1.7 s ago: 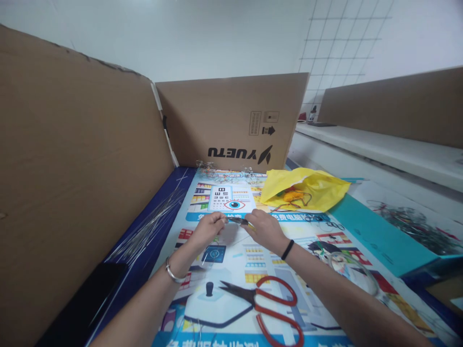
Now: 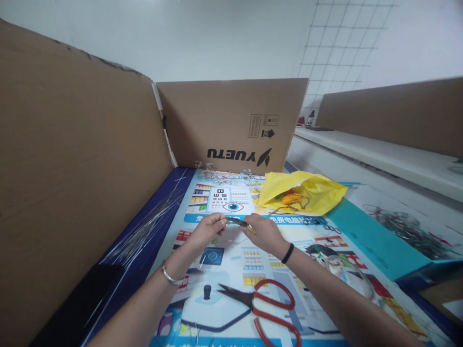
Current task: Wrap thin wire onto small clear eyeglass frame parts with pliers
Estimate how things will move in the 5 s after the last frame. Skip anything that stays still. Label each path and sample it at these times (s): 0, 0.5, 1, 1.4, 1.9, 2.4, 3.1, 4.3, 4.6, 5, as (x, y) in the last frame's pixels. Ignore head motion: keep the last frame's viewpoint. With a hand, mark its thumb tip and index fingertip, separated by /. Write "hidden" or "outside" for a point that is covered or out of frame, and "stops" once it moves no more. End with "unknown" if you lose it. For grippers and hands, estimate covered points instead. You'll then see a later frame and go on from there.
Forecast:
small yellow-handled pliers: (242, 224) (243, 226) (242, 227) (241, 226) (241, 225) (241, 226) (249, 216) (248, 221) (248, 221) (245, 224)
left hand: (230, 221)/(226, 227) (229, 226)/(226, 233) (229, 227)/(225, 233) (228, 227)/(226, 232) (220, 216)/(219, 220) (225, 218)/(223, 223) (231, 224)/(230, 227) (227, 220)/(226, 224) (227, 219)/(227, 223) (230, 222)/(224, 229)
right hand: (243, 227)/(246, 226) (246, 230)/(245, 226) (245, 230)/(249, 227) (245, 230)/(247, 227) (232, 237)/(238, 226) (233, 240)/(237, 224) (240, 226)/(243, 220) (246, 227)/(250, 229) (246, 226)/(250, 227) (244, 229)/(250, 232)

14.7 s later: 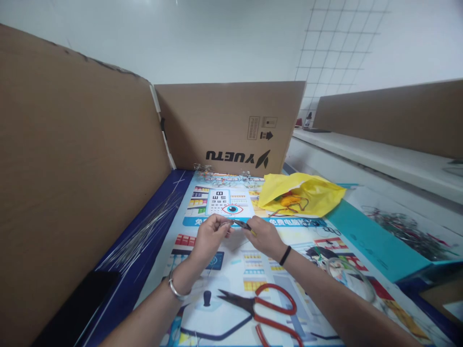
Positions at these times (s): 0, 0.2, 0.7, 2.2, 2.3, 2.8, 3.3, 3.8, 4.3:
small yellow-handled pliers: (245, 226) (247, 224) (250, 225) (242, 227) (241, 226) (237, 232) (207, 309) (194, 309) (209, 314)
thin wire with small clear frame part: (231, 223) (232, 222) (234, 224) (228, 225) (226, 224) (211, 225) stops
left hand: (231, 224)/(229, 224) (231, 223)/(229, 224) (228, 228)/(233, 228) (228, 226)/(228, 230) (227, 226)/(226, 229) (212, 224)/(209, 228) (208, 234)/(210, 236) stops
right hand: (245, 229)/(248, 230) (246, 227)/(249, 228) (248, 226)/(252, 227) (243, 230)/(247, 228) (243, 231)/(247, 229) (238, 238)/(241, 229) (208, 320)/(214, 300) (198, 314)/(205, 297) (210, 320)/(216, 305)

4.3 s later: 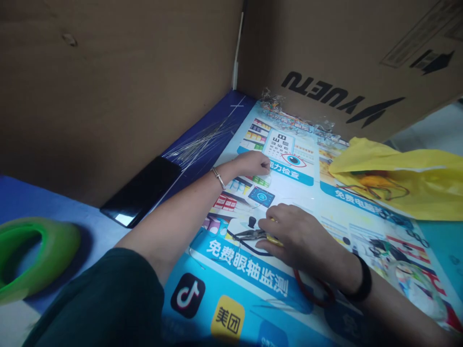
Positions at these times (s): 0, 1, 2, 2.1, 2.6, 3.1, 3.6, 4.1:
small yellow-handled pliers: (258, 235) (246, 231) (239, 233) (238, 232) (263, 242) (258, 246) (262, 244) (273, 216)
left hand: (264, 173)/(263, 175) (265, 172)/(264, 174) (265, 173)/(265, 175) (265, 172)/(266, 174) (264, 172)/(265, 174) (265, 173)/(265, 174) (271, 175)/(268, 176) (272, 175)/(270, 168)
right hand: (259, 240)/(265, 232) (249, 234)/(256, 226) (244, 231)/(247, 231) (246, 231)/(250, 231) (265, 250)/(270, 240) (258, 253)/(269, 248) (262, 259)/(270, 238) (270, 233)/(271, 208)

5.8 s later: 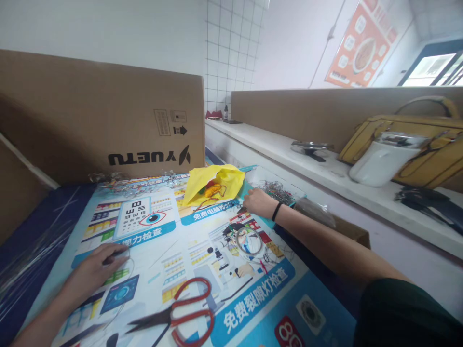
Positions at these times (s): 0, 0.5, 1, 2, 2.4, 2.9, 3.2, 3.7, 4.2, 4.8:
small yellow-handled pliers: (242, 208) (191, 223) (143, 240) (140, 240) (142, 238) (141, 240) (140, 241) (145, 235) (140, 240) (141, 242)
thin wire with small clear frame part: (130, 252) (123, 239) (120, 241) (133, 252) (133, 252) (133, 254) (137, 253) (128, 250) (122, 249) (139, 255)
left hand: (126, 257)/(130, 250) (118, 243)/(122, 239) (117, 244)/(121, 244) (130, 249)/(134, 254) (131, 251)/(129, 256) (131, 251)/(130, 254) (135, 250)/(131, 255) (116, 245)/(122, 252) (113, 251)/(119, 253) (139, 251)/(143, 256)
right hand: (248, 208)/(250, 208) (191, 232)/(193, 230) (142, 251)/(147, 250) (136, 253)/(144, 254) (137, 253)/(145, 250) (135, 254)/(142, 253) (136, 255)/(143, 253) (141, 249)/(146, 248) (138, 253)/(143, 252) (141, 256)/(142, 256)

